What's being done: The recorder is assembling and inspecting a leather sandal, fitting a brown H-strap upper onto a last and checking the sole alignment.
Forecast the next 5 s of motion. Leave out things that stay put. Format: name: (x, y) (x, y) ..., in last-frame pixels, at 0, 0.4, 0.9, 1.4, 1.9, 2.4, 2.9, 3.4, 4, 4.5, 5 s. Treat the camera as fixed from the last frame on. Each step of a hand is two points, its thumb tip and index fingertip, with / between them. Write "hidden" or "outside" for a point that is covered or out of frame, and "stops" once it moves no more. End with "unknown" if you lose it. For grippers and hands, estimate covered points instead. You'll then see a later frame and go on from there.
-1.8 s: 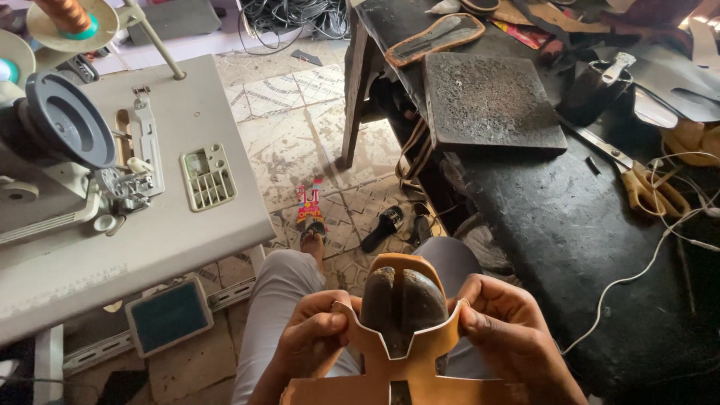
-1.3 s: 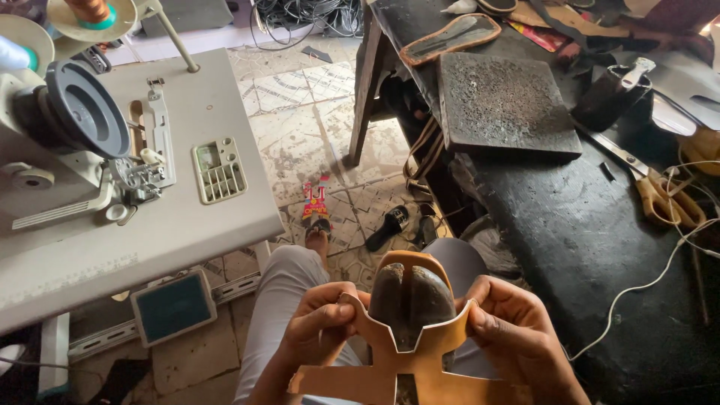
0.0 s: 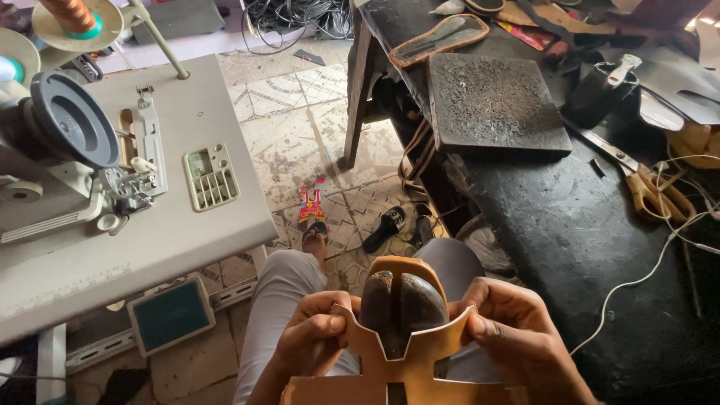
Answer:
brown leather H-strap upper: (395, 371) (397, 369) (399, 365) (399, 369) (395, 368) (396, 357) (386, 368) (390, 367) (395, 365) (390, 369) (388, 368)
left hand: (335, 321)/(339, 329) (336, 321)/(339, 333) (338, 315)/(339, 327) (338, 315)/(340, 330) (343, 316)/(345, 326) (346, 313)/(348, 320) (340, 315)/(355, 308) (342, 313)/(356, 309) (337, 315)/(341, 325) (336, 314)/(342, 321) (338, 314)/(351, 315)
right hand: (469, 314)/(467, 320) (465, 309)/(463, 317) (465, 305)/(462, 310) (464, 304)/(461, 312) (460, 310)/(455, 315) (457, 309)/(450, 314) (460, 309)/(453, 316) (455, 308)/(452, 312) (457, 303)/(456, 310) (461, 309)/(455, 314) (462, 309)/(457, 314)

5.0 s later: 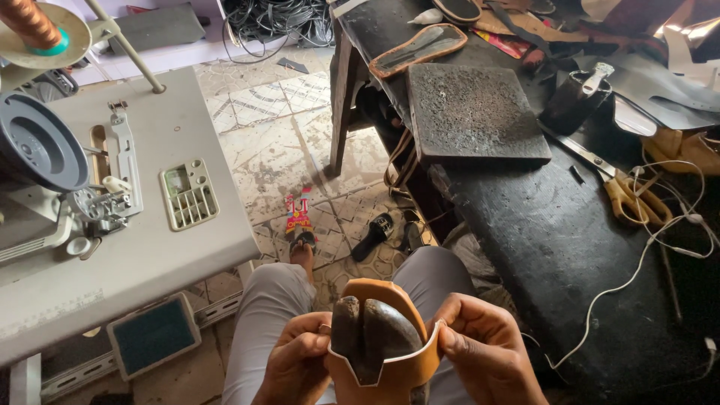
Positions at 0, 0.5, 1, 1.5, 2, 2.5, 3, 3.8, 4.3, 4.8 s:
brown leather H-strap upper: (371, 394) (377, 394) (391, 391) (394, 389) (404, 390) (404, 386) (400, 383) (378, 391) (369, 376) (391, 378)
left hand: (319, 337)/(332, 337) (324, 342)/(335, 343) (320, 348)/(334, 350) (326, 346)/(333, 349) (325, 359)/(328, 369) (325, 355)/(328, 367) (327, 353)/(333, 358) (328, 356)/(332, 360) (325, 345)/(324, 346) (338, 344)/(337, 353)
right hand: (445, 329)/(440, 333) (438, 326)/(434, 332) (437, 335)/(435, 341) (439, 331)/(435, 336) (431, 341)/(431, 330) (433, 342)/(421, 343) (445, 353)/(422, 351) (432, 350)/(421, 349) (450, 328)/(412, 319) (422, 355)/(411, 345)

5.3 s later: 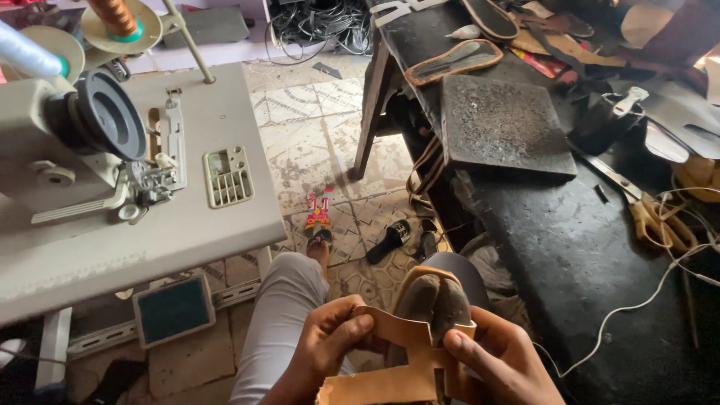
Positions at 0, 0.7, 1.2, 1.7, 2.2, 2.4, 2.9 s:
brown leather H-strap upper: (430, 358) (451, 380) (457, 384) (448, 380) (438, 366) (440, 366) (448, 380)
dark shoe last with tan sole: (431, 327) (445, 344) (454, 347) (444, 342) (433, 335) (437, 336) (445, 340)
left hand: (365, 318)/(367, 331) (376, 327)/(380, 336) (381, 327)/(385, 335) (380, 315)/(386, 327) (380, 306)/(381, 317) (381, 306)/(382, 317) (388, 313)/(392, 325)
right hand: (448, 334)/(438, 322) (480, 353)/(464, 316) (498, 360)/(467, 322) (485, 357)/(456, 316) (470, 348)/(453, 325) (468, 346)/(456, 330) (479, 363)/(455, 324)

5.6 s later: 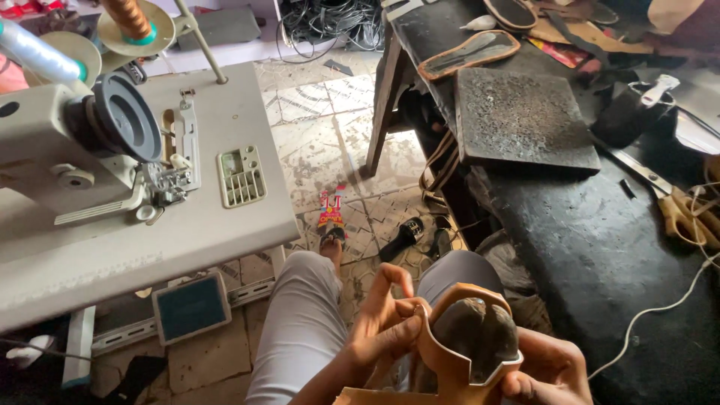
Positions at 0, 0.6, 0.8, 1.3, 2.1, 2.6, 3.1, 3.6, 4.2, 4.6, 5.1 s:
brown leather H-strap upper: (467, 392) (461, 379) (454, 372) (443, 359) (442, 352) (436, 354) (434, 355) (441, 346) (444, 357) (442, 360) (452, 367)
dark shoe last with tan sole: (468, 347) (459, 339) (454, 338) (443, 340) (439, 344) (434, 344) (431, 346) (437, 341) (442, 351) (442, 354) (449, 356)
left hand: (416, 321)/(411, 293) (408, 316)/(424, 315) (407, 316)/(428, 321) (414, 310)/(418, 330) (422, 314)/(420, 339) (420, 316)/(416, 338) (415, 316)/(409, 340) (390, 292)/(420, 323) (413, 306)/(421, 341) (424, 313)/(422, 346) (437, 324)/(422, 347)
right hand: (507, 377)/(482, 329) (496, 363)/(475, 332) (489, 355)/(472, 332) (472, 345)/(462, 339) (465, 319)/(454, 345) (461, 323)/(449, 344) (464, 326)/(441, 340) (505, 288)/(466, 319) (472, 324)/(461, 355) (462, 331)/(456, 357) (450, 331)/(449, 352)

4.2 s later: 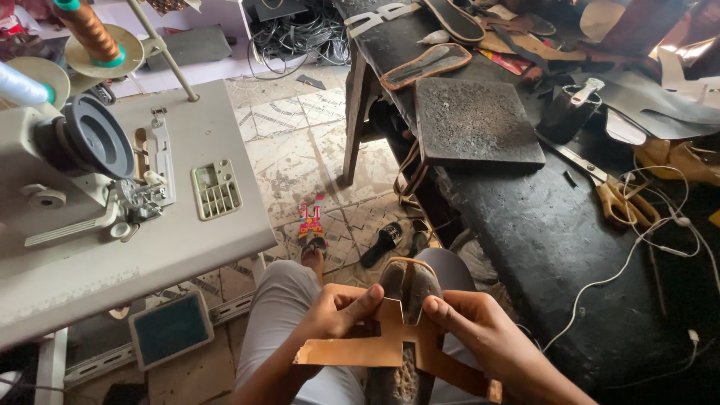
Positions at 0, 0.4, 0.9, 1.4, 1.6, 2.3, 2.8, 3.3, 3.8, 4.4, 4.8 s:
brown leather H-strap upper: (407, 334) (405, 337) (414, 342) (416, 335) (415, 337) (423, 336) (415, 332) (425, 338) (427, 345) (428, 346) (432, 353)
dark shoe last with tan sole: (405, 328) (405, 332) (411, 332) (411, 326) (410, 326) (419, 326) (412, 325) (420, 329) (421, 334) (422, 338) (422, 342)
left hand: (376, 289)/(387, 322) (387, 295)/(388, 327) (399, 304)/(388, 328) (371, 285)/(388, 319) (367, 284)/(384, 319) (331, 292)/(377, 320) (352, 347)/(370, 338) (362, 342)/(374, 335) (367, 342)/(365, 344) (372, 341)/(373, 344) (376, 350)/(381, 351)
right hand: (429, 301)/(423, 332) (421, 308)/(420, 334) (410, 307)/(412, 330) (418, 296)/(421, 312) (452, 280)/(438, 297) (421, 307)/(406, 277) (419, 301)/(407, 281) (427, 308)/(412, 284) (429, 316)/(409, 287) (429, 322)/(407, 288) (430, 329)/(407, 298)

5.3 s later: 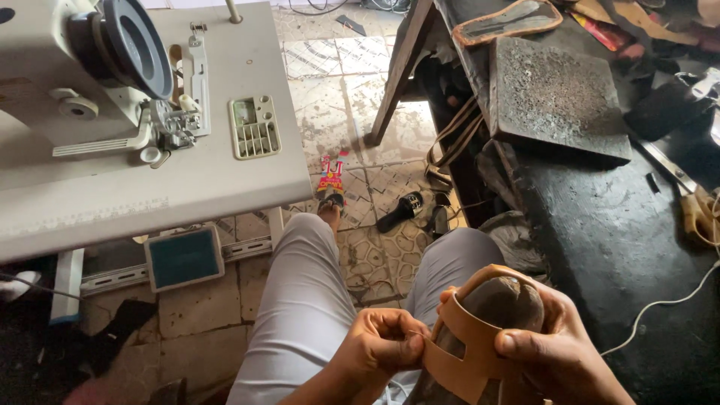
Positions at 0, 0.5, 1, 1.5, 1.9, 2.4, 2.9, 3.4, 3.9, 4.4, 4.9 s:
brown leather H-strap upper: (486, 361) (478, 359) (481, 355) (480, 342) (476, 334) (472, 331) (442, 306) (437, 306) (447, 320) (435, 309) (435, 323)
dark shoe last with tan sole: (478, 341) (476, 340) (485, 338) (486, 330) (473, 324) (468, 326) (437, 311) (433, 312) (450, 323) (438, 318) (444, 324)
left hand: (419, 339)/(421, 337) (420, 340)/(422, 340) (426, 340)/(435, 323) (418, 332)/(427, 336) (428, 322)/(434, 339) (457, 343)/(450, 336) (427, 316)/(433, 322) (417, 313)/(427, 315) (438, 330)/(454, 313) (426, 317)/(449, 309) (433, 333)/(459, 313)
right hand: (500, 334)/(466, 290) (490, 335)/(454, 292) (494, 335)/(461, 292) (496, 326)/(463, 284) (489, 313)/(462, 270) (481, 311)/(461, 268) (524, 319)/(494, 311) (517, 358)/(510, 361) (501, 353)/(492, 355) (500, 353)/(491, 352) (478, 353)/(471, 352)

